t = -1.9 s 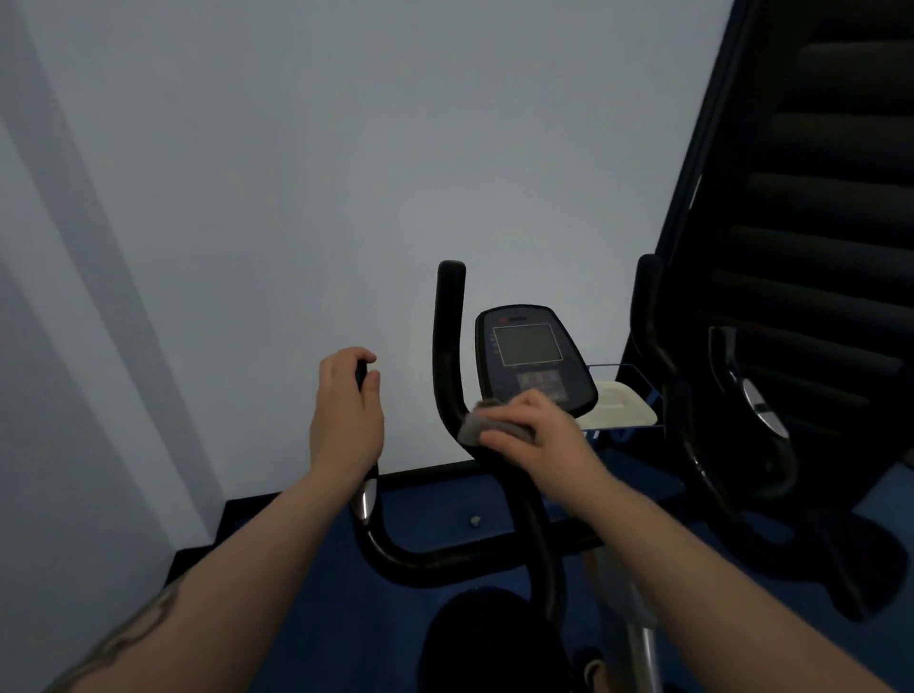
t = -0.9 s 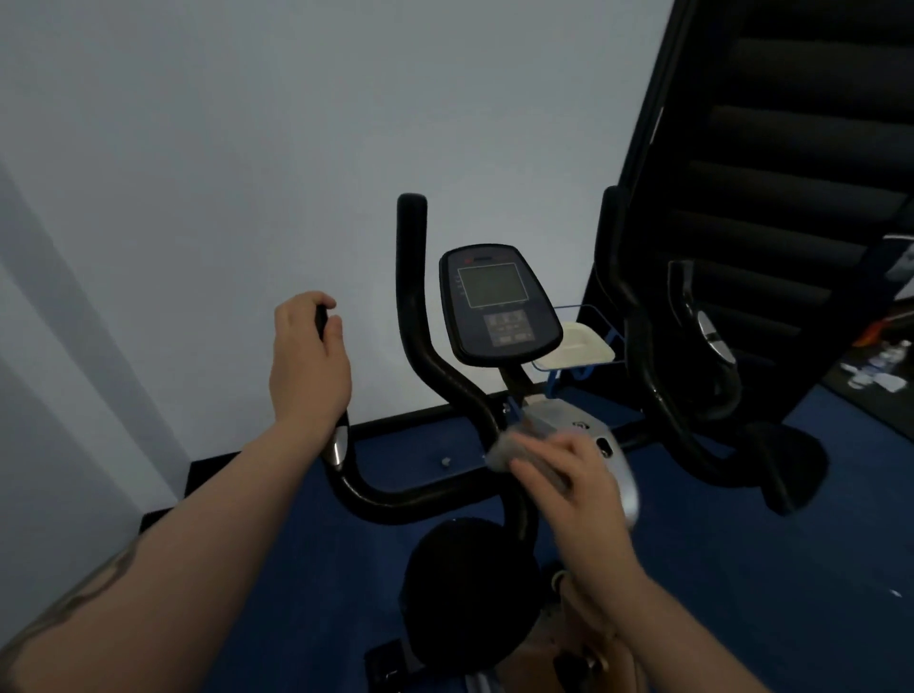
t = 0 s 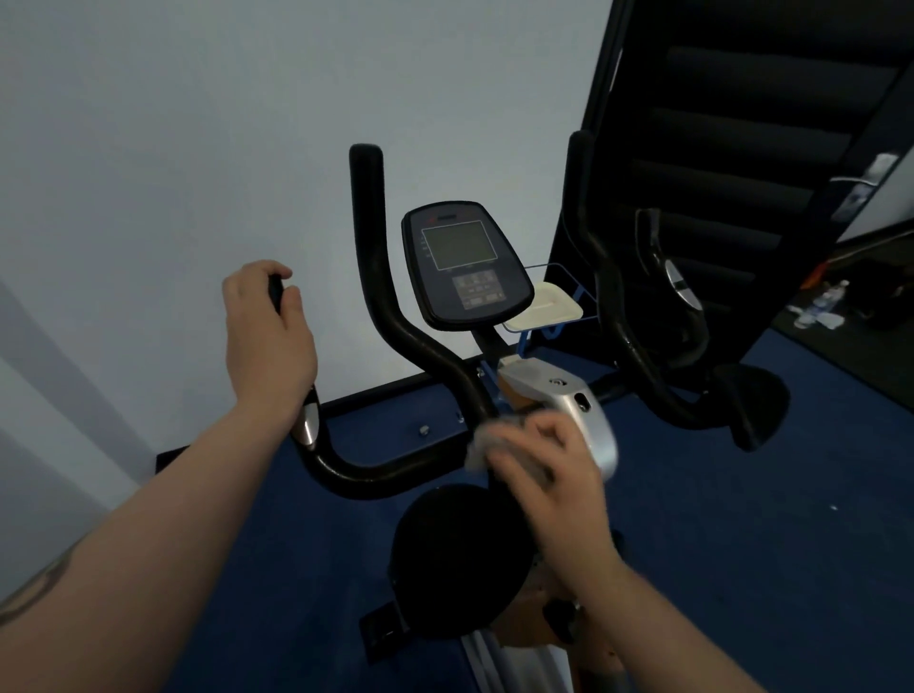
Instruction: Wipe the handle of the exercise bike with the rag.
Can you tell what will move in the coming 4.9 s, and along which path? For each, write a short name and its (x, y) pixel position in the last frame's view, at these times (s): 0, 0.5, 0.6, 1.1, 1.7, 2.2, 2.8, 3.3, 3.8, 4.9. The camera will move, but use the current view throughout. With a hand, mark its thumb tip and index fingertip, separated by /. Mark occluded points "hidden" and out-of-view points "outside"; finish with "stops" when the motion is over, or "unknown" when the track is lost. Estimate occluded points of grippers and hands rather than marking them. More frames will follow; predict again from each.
gray rag: (496, 444) (487, 416) (476, 409) (417, 349) (362, 249) (366, 206) (365, 257) (405, 330) (487, 410) (526, 411)
left hand: (283, 290)/(288, 273) (282, 290)/(289, 272) (283, 291)/(290, 273) (285, 288)/(290, 273) (285, 289)/(288, 273) (286, 289)/(289, 274) (285, 289)/(288, 274) (285, 289)/(285, 272) (403, 395)/(410, 357) (458, 436)/(455, 431)
right hand: (491, 456)/(482, 427) (481, 429)/(473, 398) (472, 417)/(462, 389) (411, 348)/(402, 333) (351, 247)/(354, 234) (363, 217)/(362, 200) (355, 256)/(351, 252) (403, 346)/(392, 333) (474, 423)/(472, 407) (531, 412)/(520, 401)

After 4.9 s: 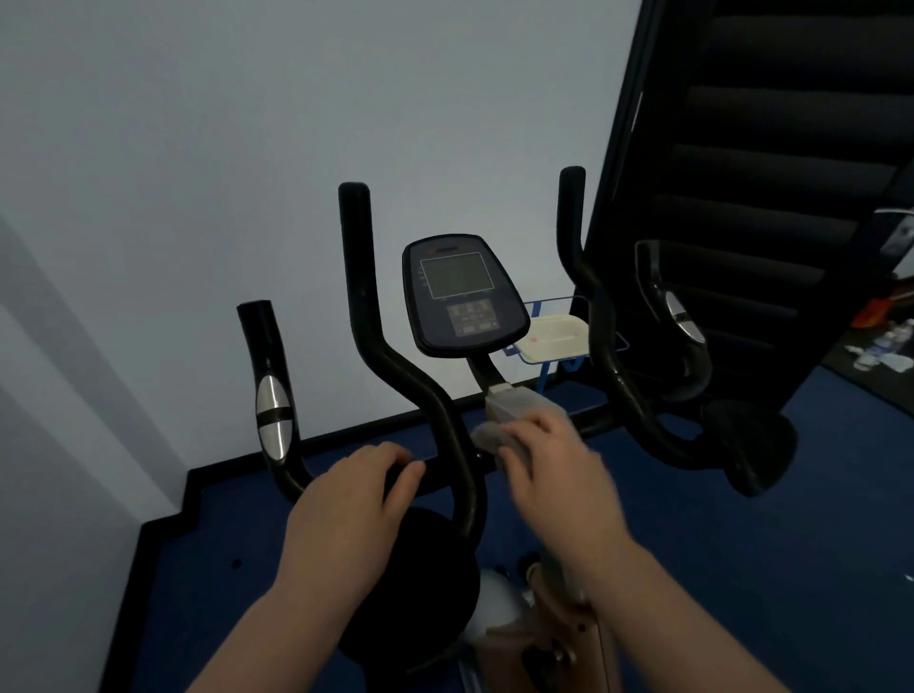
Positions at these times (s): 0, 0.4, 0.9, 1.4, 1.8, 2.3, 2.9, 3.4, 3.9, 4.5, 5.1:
gray rag: (498, 439) (489, 419) (463, 441) (470, 489) (408, 465) (393, 483) (327, 496) (341, 471) (269, 434) (268, 391) (259, 374)
left hand: (419, 459)/(422, 454) (415, 460)/(419, 455) (402, 460)/(416, 454) (405, 460)/(412, 449) (342, 466)/(356, 434) (294, 505)/(303, 447) (257, 450)/(285, 402) (246, 425)/(285, 389) (233, 342)/(255, 295) (225, 340)/(250, 298) (224, 333)/(248, 295)
right hand: (502, 440)/(494, 428) (493, 426)/(481, 406) (468, 452)/(454, 421) (471, 505)/(447, 476) (421, 482)/(397, 464) (386, 490)/(350, 463) (303, 495)/(302, 483) (259, 461)/(296, 456) (260, 392)/(277, 405) (257, 356)/(266, 347) (243, 340)/(250, 329)

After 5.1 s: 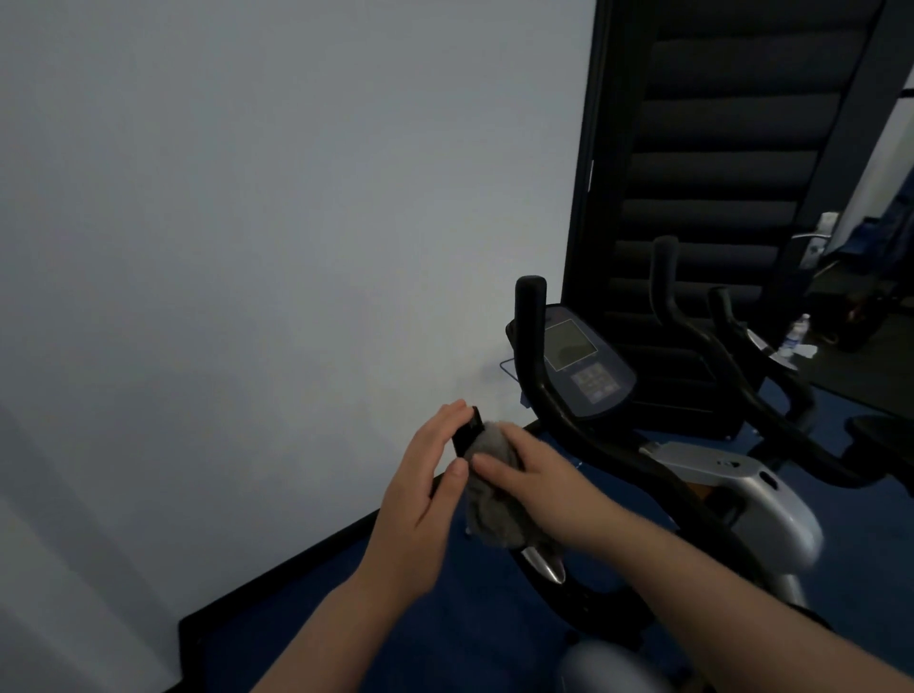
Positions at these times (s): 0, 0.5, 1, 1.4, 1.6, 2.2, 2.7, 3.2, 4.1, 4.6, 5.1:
gray rag: (496, 490) (503, 499) (624, 602) (627, 604) (622, 603) (591, 610) (602, 619) (581, 599) (480, 454) (529, 552) (620, 603)
left hand: (463, 453)/(468, 406) (464, 458)/(471, 409) (548, 537)/(529, 467) (546, 540)/(529, 482) (543, 539)/(529, 482) (545, 544)/(525, 486) (554, 516)/(468, 423) (478, 461)/(464, 408) (466, 455)/(463, 406) (490, 469)/(457, 417) (541, 504)/(479, 452)
right hand: (469, 455)/(460, 441) (465, 459)/(470, 470) (610, 619)/(598, 603) (623, 627)/(619, 605) (614, 628)/(605, 586) (576, 630)/(577, 600) (575, 609)/(583, 603) (533, 562)/(528, 578) (467, 419)/(454, 429) (494, 524)/(483, 513) (617, 631)/(606, 596)

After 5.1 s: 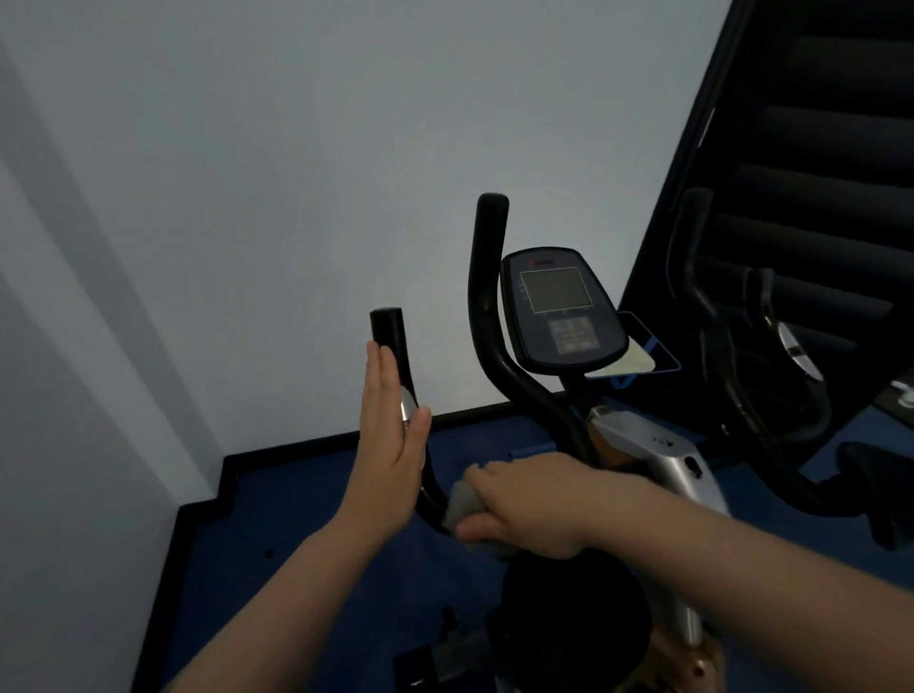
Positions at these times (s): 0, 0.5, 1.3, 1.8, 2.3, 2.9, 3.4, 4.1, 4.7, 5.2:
gray rag: (468, 512) (454, 520) (455, 505) (400, 420) (401, 402) (395, 368) (423, 477) (539, 381) (522, 367) (604, 477)
left hand: (424, 406)/(387, 347) (422, 404)/(386, 347) (437, 413)/(360, 304) (366, 344)/(383, 305) (350, 334)/(382, 303) (358, 338)/(382, 303) (389, 353)/(372, 304) (440, 372)/(398, 317) (429, 374)/(398, 321) (471, 468)/(461, 417)
right hand: (449, 528)/(465, 505) (426, 525)/(450, 510) (433, 533)/(458, 506) (390, 375)/(392, 383) (400, 353)/(396, 371) (385, 329)/(391, 338) (393, 441)/(406, 433) (526, 396)/(526, 343) (526, 379)/(510, 352) (604, 490)/(577, 446)

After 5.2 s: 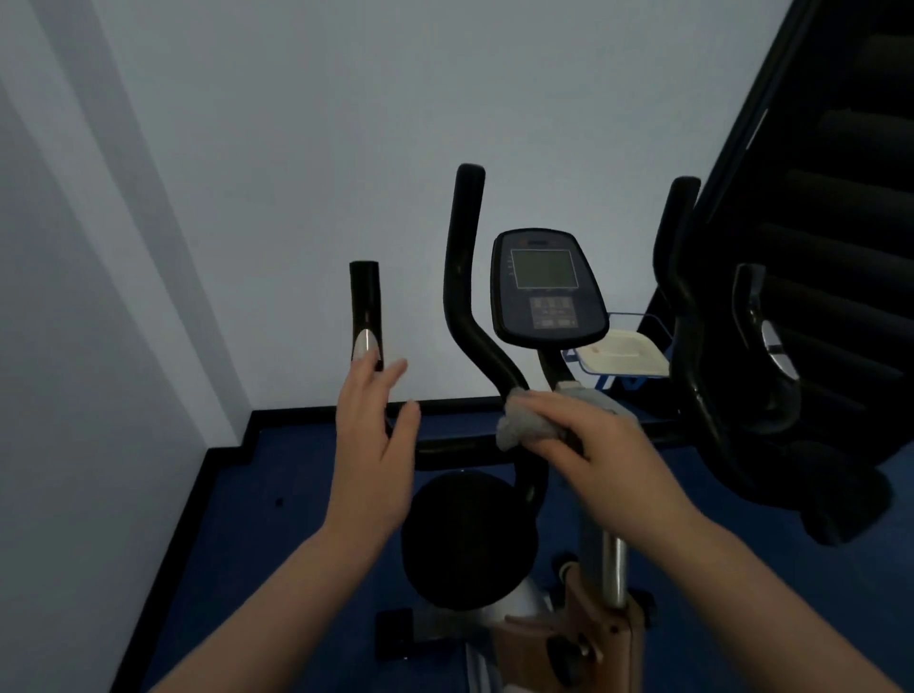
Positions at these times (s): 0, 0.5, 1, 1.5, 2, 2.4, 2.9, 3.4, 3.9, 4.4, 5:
gray rag: (524, 423) (483, 493) (474, 489) (476, 487) (469, 482) (477, 484) (477, 479) (480, 482) (490, 486) (493, 483) (498, 512)
left hand: (409, 402)/(408, 357) (430, 468)/(467, 461) (427, 472)/(467, 471) (424, 471)/(461, 475) (426, 474)/(461, 480) (426, 474)/(459, 476) stops
right hand: (523, 435)/(503, 392) (478, 459)/(476, 453) (476, 449)/(478, 450) (489, 442)/(487, 460) (480, 443)/(473, 444) (477, 454)/(472, 449) (481, 451)/(476, 442) (484, 453)/(480, 446) (499, 470)/(491, 454) (508, 464)/(495, 448) (504, 505)/(499, 476)

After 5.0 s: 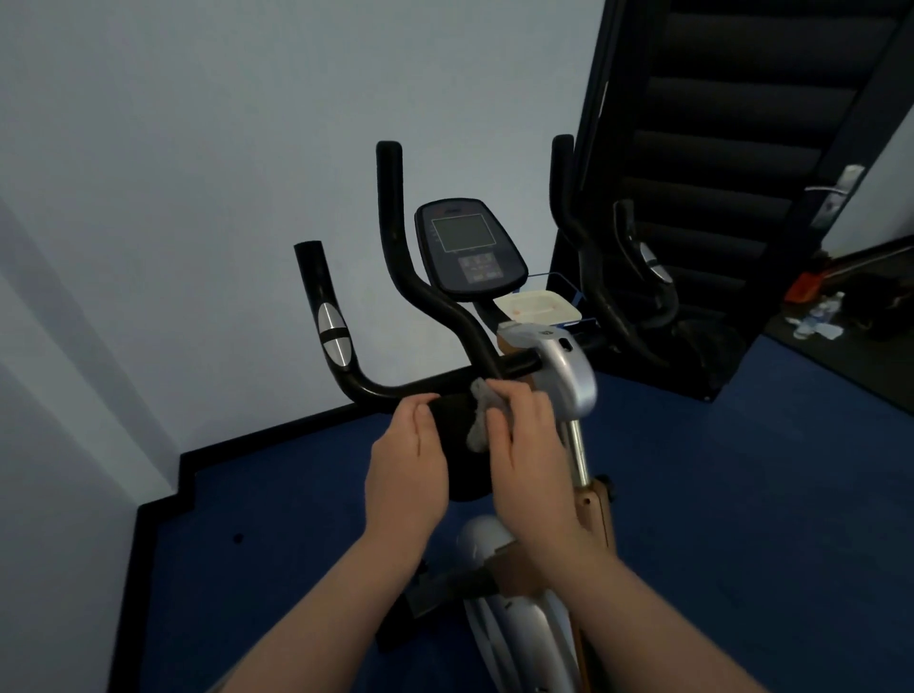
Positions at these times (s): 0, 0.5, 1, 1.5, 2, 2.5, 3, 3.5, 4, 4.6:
gray rag: (486, 412) (468, 413) (456, 414) (448, 415) (495, 421) (482, 467) (493, 423) (473, 376) (447, 426) (440, 450)
left hand: (418, 402)/(445, 396) (428, 415)/(433, 421) (429, 410)/(427, 440) (422, 411)/(426, 451) (426, 416)/(445, 383) (431, 420)/(448, 386) (428, 421)/(443, 385) (422, 419)/(428, 382) (430, 431)/(428, 416) (454, 458)/(407, 423)
right hand: (489, 403)/(479, 385) (459, 398)/(447, 399) (446, 407)/(436, 407) (438, 391)/(455, 404) (500, 425)/(497, 387) (500, 465)/(504, 446) (508, 407)/(497, 401) (460, 350)/(460, 334) (413, 392)/(427, 407) (395, 448)/(397, 474)

